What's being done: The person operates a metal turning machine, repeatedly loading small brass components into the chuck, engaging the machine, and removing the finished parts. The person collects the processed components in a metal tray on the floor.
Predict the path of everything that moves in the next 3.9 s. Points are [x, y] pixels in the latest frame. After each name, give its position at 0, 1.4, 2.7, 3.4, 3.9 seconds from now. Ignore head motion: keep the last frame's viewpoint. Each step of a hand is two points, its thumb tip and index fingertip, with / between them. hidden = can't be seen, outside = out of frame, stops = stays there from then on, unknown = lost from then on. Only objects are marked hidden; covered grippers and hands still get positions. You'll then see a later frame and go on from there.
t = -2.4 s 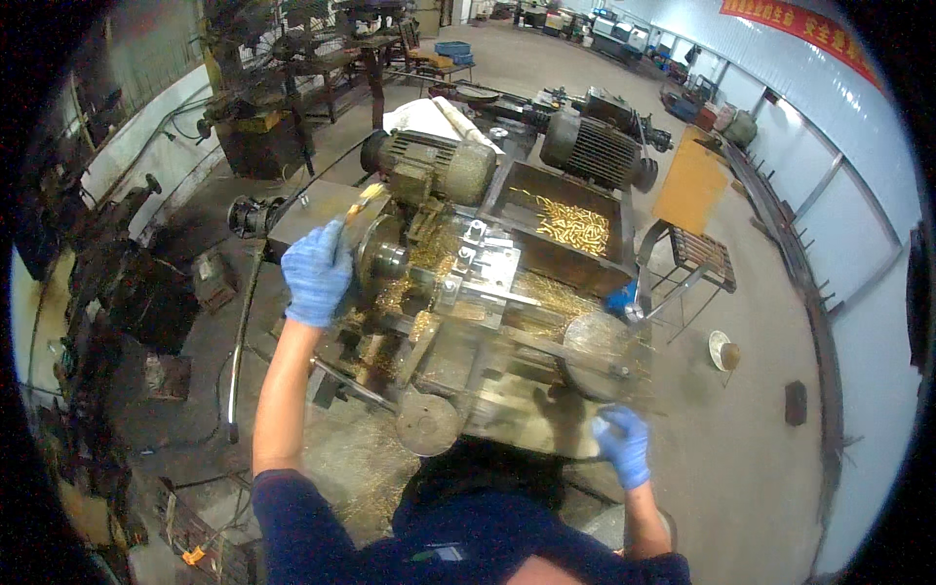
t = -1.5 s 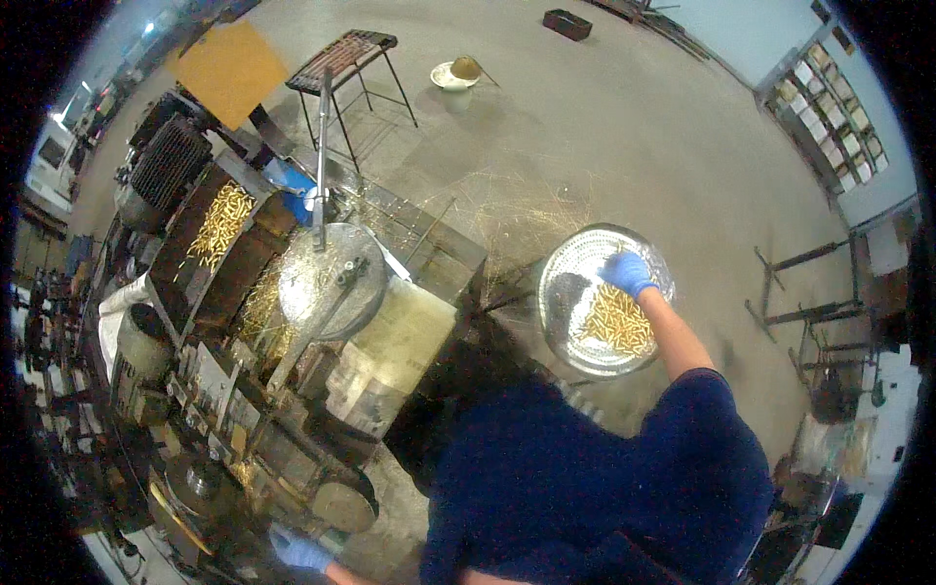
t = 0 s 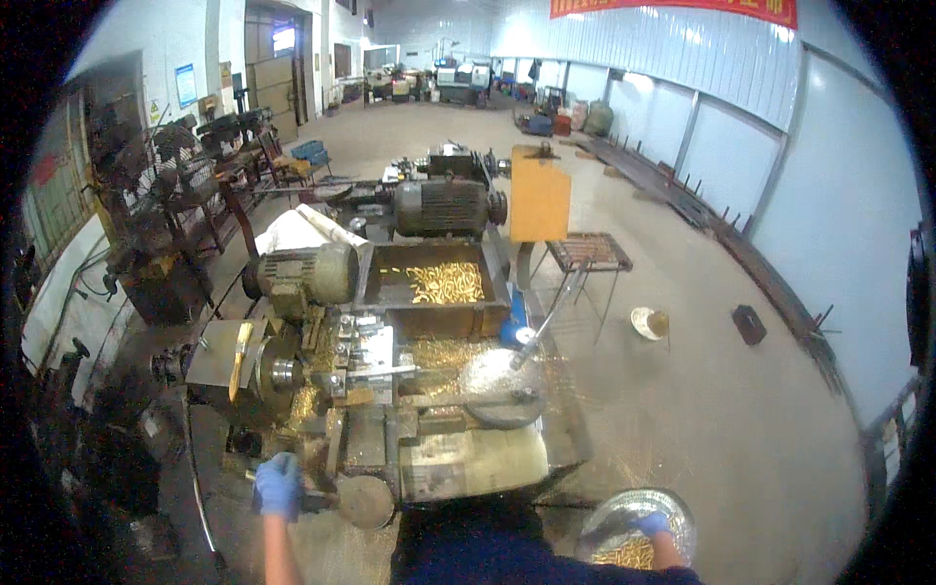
long curved chuck clamping lever: [196, 475] [196, 475] [167, 454] [168, 462] [168, 462]
short steel cross-slide lever: [310, 499] [293, 486] [293, 486] [293, 486] [285, 478]
long steel carriage feed lever: [553, 312] [553, 312] [553, 312] [553, 312] [552, 336]
small brass workpiece: hidden [386, 461] hidden [307, 369] [307, 369]
left hand: [295, 458]/[294, 459] [376, 470]/[375, 467] [161, 518]/[162, 520] [271, 507]/[265, 499] [244, 460]/[241, 458]
right hand: [630, 523]/[646, 520] [398, 476]/[405, 464] [312, 396]/[323, 380] [507, 394]/[519, 383] [552, 349]/[547, 324]

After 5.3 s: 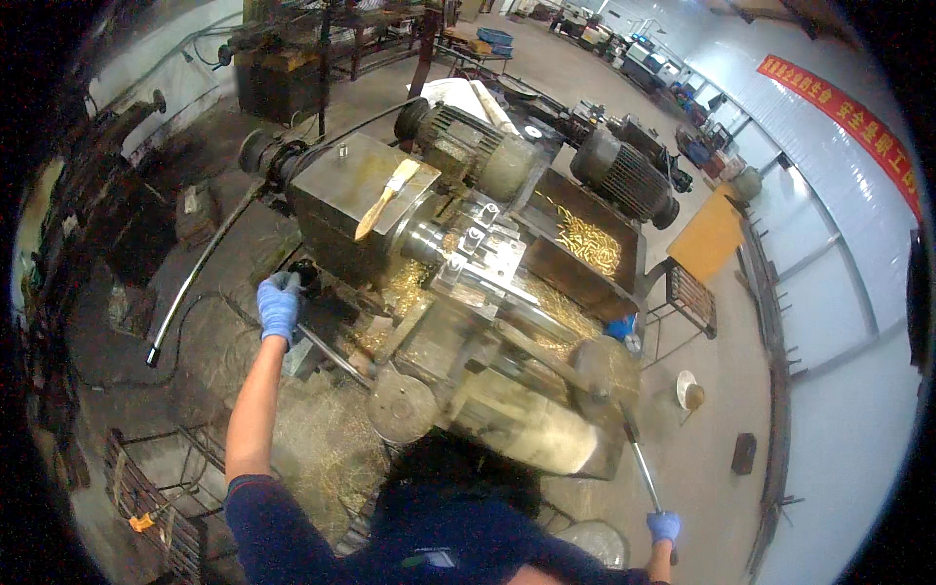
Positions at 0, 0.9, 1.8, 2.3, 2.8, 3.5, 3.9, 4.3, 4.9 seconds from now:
short steel cross-slide lever: [325, 348] [310, 411] [299, 416] [302, 417] [309, 417] [309, 416] stops
long steel carriage feed lever: [643, 468] [673, 421] [652, 453] [654, 453] [654, 458] [650, 465] [650, 467] [648, 470] [644, 473]
left hand: [294, 276]/[292, 278] [254, 371]/[254, 384] [243, 382]/[245, 393] [257, 378]/[248, 375] [288, 370]/[280, 368] [287, 368]/[279, 366] stops
right hand: [651, 514]/[657, 520] [683, 435]/[690, 433] [674, 498]/[681, 502] [673, 500]/[681, 501] [669, 503]/[680, 506] [666, 512]/[676, 514] [663, 517]/[673, 521] [660, 521]/[669, 526] [655, 530]/[664, 533]

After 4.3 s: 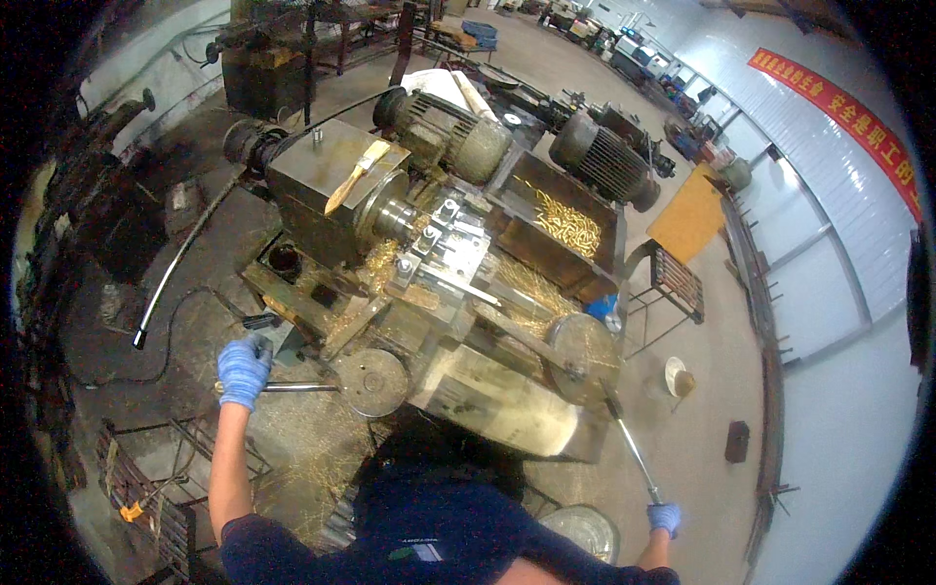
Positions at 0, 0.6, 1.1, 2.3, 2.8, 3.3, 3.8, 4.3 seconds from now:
short steel cross-slide lever: [281, 388] [281, 386] [282, 388] [267, 450] [283, 455] [316, 420] [326, 418] [330, 418]
long steel carriage feed lever: [635, 453] [632, 457] [632, 463] [633, 371] [637, 413] [632, 437] [637, 442] [638, 448]
left hand: [268, 345]/[261, 344] [267, 343]/[259, 341] [267, 343]/[260, 342] [241, 436]/[240, 442] [253, 454]/[259, 469] [332, 427]/[314, 421] [344, 423]/[329, 420] [346, 422]/[332, 420]
right hand: [651, 508]/[659, 512] [646, 517]/[655, 520] [641, 522]/[649, 528] [652, 365]/[656, 366] [650, 407]/[655, 412] [634, 446]/[648, 440] [659, 486]/[667, 488] [656, 494]/[665, 498]

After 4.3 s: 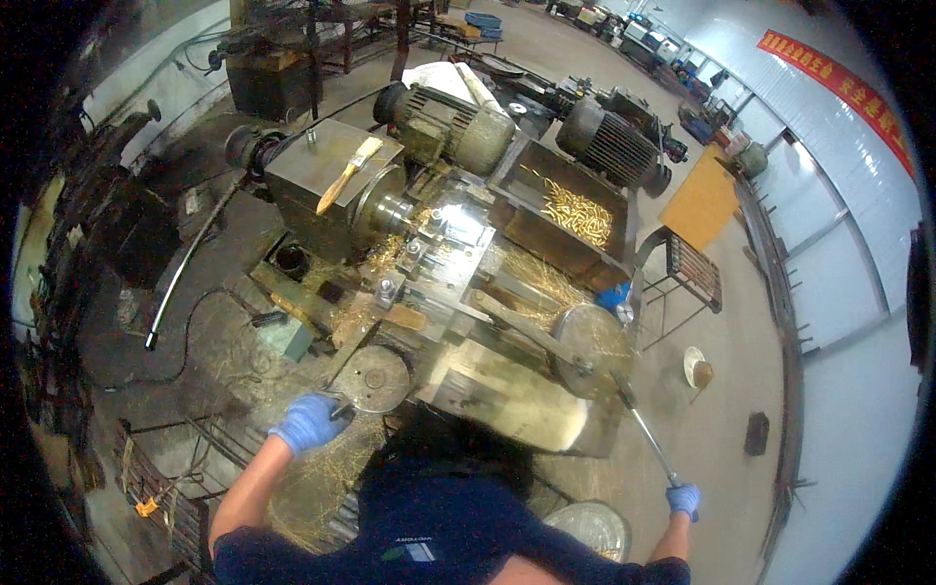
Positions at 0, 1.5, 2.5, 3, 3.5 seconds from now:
short steel cross-slide lever: [335, 414] [330, 413] [311, 456] [302, 351] [301, 326]
long steel carriage feed lever: [652, 442] [641, 451] [658, 369] [657, 400] [628, 428]
left hand: [351, 418]/[338, 415] [346, 420]/[334, 416] [273, 451]/[275, 463] [269, 283]/[266, 298] [282, 259]/[279, 273]
right hand: [670, 489]/[679, 493] [656, 506]/[666, 510] [667, 368]/[672, 364] [662, 400]/[666, 400] [623, 439]/[635, 441]

